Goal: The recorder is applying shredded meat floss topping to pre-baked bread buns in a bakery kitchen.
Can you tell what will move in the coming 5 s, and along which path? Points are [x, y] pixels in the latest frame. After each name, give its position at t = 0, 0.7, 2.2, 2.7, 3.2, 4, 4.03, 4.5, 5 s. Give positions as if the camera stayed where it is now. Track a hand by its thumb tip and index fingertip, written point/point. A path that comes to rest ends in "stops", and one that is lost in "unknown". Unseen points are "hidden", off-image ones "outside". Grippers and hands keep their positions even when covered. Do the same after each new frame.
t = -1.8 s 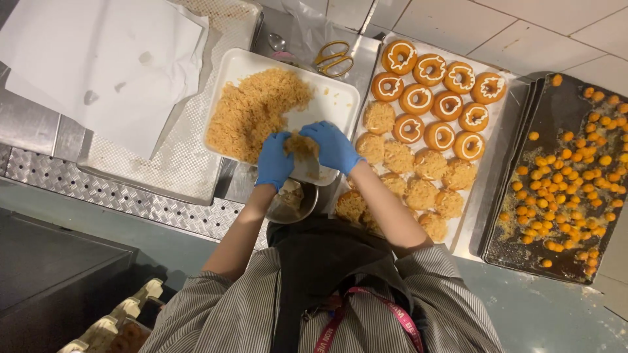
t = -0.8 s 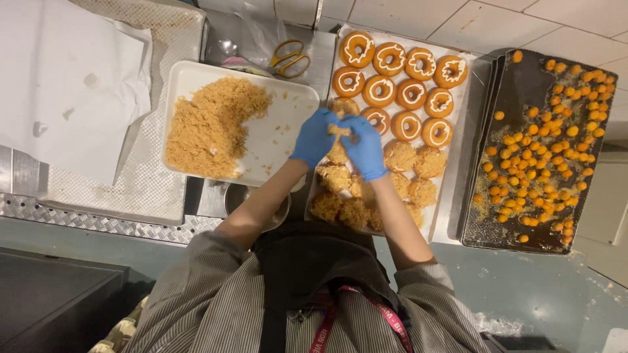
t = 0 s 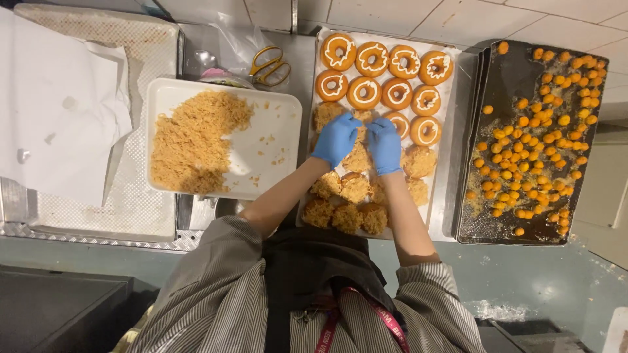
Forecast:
clump of meat floss: [363, 122] [345, 123] stops
clump of meat floss: hidden [257, 138] [250, 174] [255, 172] [368, 132] [398, 127] [398, 127] [370, 120] [370, 120]
left hand: [350, 131]/[355, 127] [264, 149]/[259, 137] [249, 173]/[244, 160] [256, 172]/[260, 160] [359, 131]/[365, 123] [387, 130]/[387, 130] [387, 130]/[387, 130] [254, 134]/[237, 118] [257, 155]/[242, 136]
right hand: [369, 132]/[367, 125] [284, 141]/[277, 130] [278, 167]/[263, 154] [273, 169]/[266, 159] [371, 138]/[370, 127] [400, 135]/[401, 128] [400, 135]/[401, 128] [330, 113]/[327, 105] [268, 120]/[243, 107]

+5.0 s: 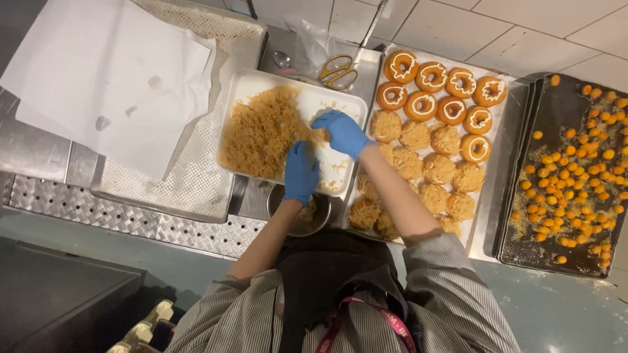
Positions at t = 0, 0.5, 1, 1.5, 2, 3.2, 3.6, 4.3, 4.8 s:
clump of meat floss: [314, 135] [335, 147] [356, 153] [466, 150] [456, 147] [474, 153] stops
clump of meat floss: hidden hidden hidden hidden hidden hidden [276, 154] [311, 151] [321, 152]
left hand: [316, 162]/[306, 142] [330, 160]/[325, 135] [347, 157]/[348, 148] [453, 149]/[453, 144] [439, 151]/[439, 150] [284, 164]/[269, 154] [273, 166]/[266, 153] [285, 155]/[284, 144] [305, 156]/[305, 144]
right hand: [333, 131]/[313, 115] [347, 159]/[335, 130] [360, 160]/[352, 146] [460, 156]/[462, 142] [452, 157]/[452, 151] [362, 140]/[359, 128] [293, 151]/[273, 133] [324, 143]/[328, 132] [334, 143]/[331, 131]

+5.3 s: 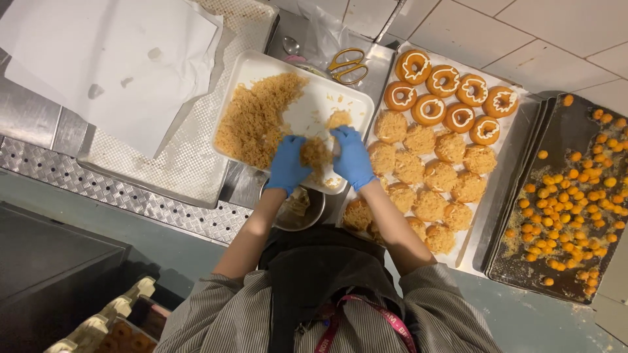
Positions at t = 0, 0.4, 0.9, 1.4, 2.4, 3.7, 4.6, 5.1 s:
clump of meat floss: [315, 153] [311, 156] [338, 140] [399, 99] [398, 92] stops
clump of meat floss: hidden hidden hidden hidden [307, 135] [316, 154] [436, 113] [426, 107]
left hand: [310, 166]/[305, 141] [308, 162]/[308, 146] [334, 144]/[338, 131] [388, 93]/[394, 88] [286, 152]/[272, 133] [314, 157]/[314, 146] [426, 115]/[427, 114] [379, 123]/[381, 117]
right hand: [335, 154]/[328, 132] [319, 162]/[313, 147] [345, 149]/[345, 134] [405, 103]/[407, 90] [327, 139]/[312, 124] [322, 159]/[319, 142] [445, 122]/[447, 108] [434, 110]/[436, 94]

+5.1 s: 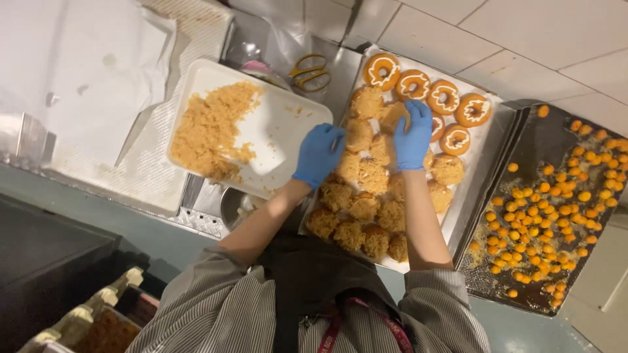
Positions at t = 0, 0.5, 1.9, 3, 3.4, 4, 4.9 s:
clump of meat floss: hidden hidden [264, 176] [335, 143] [416, 130] [421, 125] [408, 128]
left hand: [337, 137]/[339, 131] [257, 173]/[251, 160] [266, 189]/[253, 166] [332, 145]/[334, 131] [413, 125]/[417, 118] [414, 126]/[413, 126] [249, 174]/[238, 157]
right hand: [395, 121]/[395, 106] [258, 146]/[234, 130] [276, 186]/[264, 160] [339, 152]/[339, 133] [413, 139]/[424, 121] [424, 135]/[426, 129] [277, 151]/[269, 135]

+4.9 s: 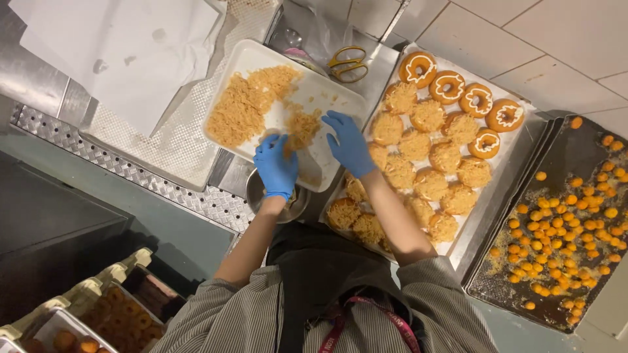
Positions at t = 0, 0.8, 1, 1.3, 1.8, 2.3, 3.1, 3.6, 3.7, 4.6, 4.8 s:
clump of meat floss: [301, 128] [298, 147] [297, 152] [300, 150] [305, 157] [391, 154] [486, 146] [489, 140] stops
clump of meat floss: hidden hidden hidden hidden hidden hidden hidden hidden hidden [294, 104] [299, 131]
left hand: [298, 153]/[290, 135] [286, 150]/[288, 143] [286, 152]/[289, 145] [284, 159]/[284, 147] [304, 166]/[302, 150] [380, 154]/[388, 143] [472, 141]/[480, 136] [446, 160]/[447, 156] [409, 158]/[410, 154] [284, 116]/[288, 88] [292, 134]/[295, 115]
right hand: [331, 134]/[327, 117] [316, 159]/[305, 140] [315, 152]/[295, 130] [327, 152]/[306, 126] [315, 164]/[306, 146] [391, 161]/[396, 142] [483, 151]/[494, 140] [486, 150]/[486, 142] [486, 149]/[485, 142] [309, 116]/[302, 90] [309, 135]/[303, 114]

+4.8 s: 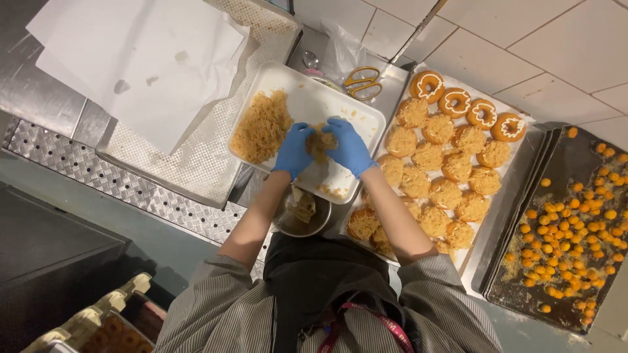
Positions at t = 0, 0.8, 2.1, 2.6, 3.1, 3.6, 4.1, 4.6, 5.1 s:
clump of meat floss: [320, 143] [427, 106] [438, 74] stops
clump of meat floss: hidden hidden hidden [314, 135] [336, 144] [336, 149] [333, 148] [331, 152] [325, 150]
left hand: [311, 146]/[315, 128] [415, 107]/[420, 99] [304, 151]/[303, 143] [298, 149]/[297, 130] [328, 154]/[326, 129] [329, 160]/[332, 146] [317, 163]/[319, 146] [326, 165]/[329, 147] [327, 165]/[322, 148]
right hand: [329, 147]/[323, 127] [423, 113]/[430, 99] [335, 112]/[329, 101] [329, 141]/[329, 130] [346, 145]/[337, 128] [346, 160]/[342, 148] [347, 152]/[352, 145] [344, 163]/[340, 154] [338, 157]/[340, 149]

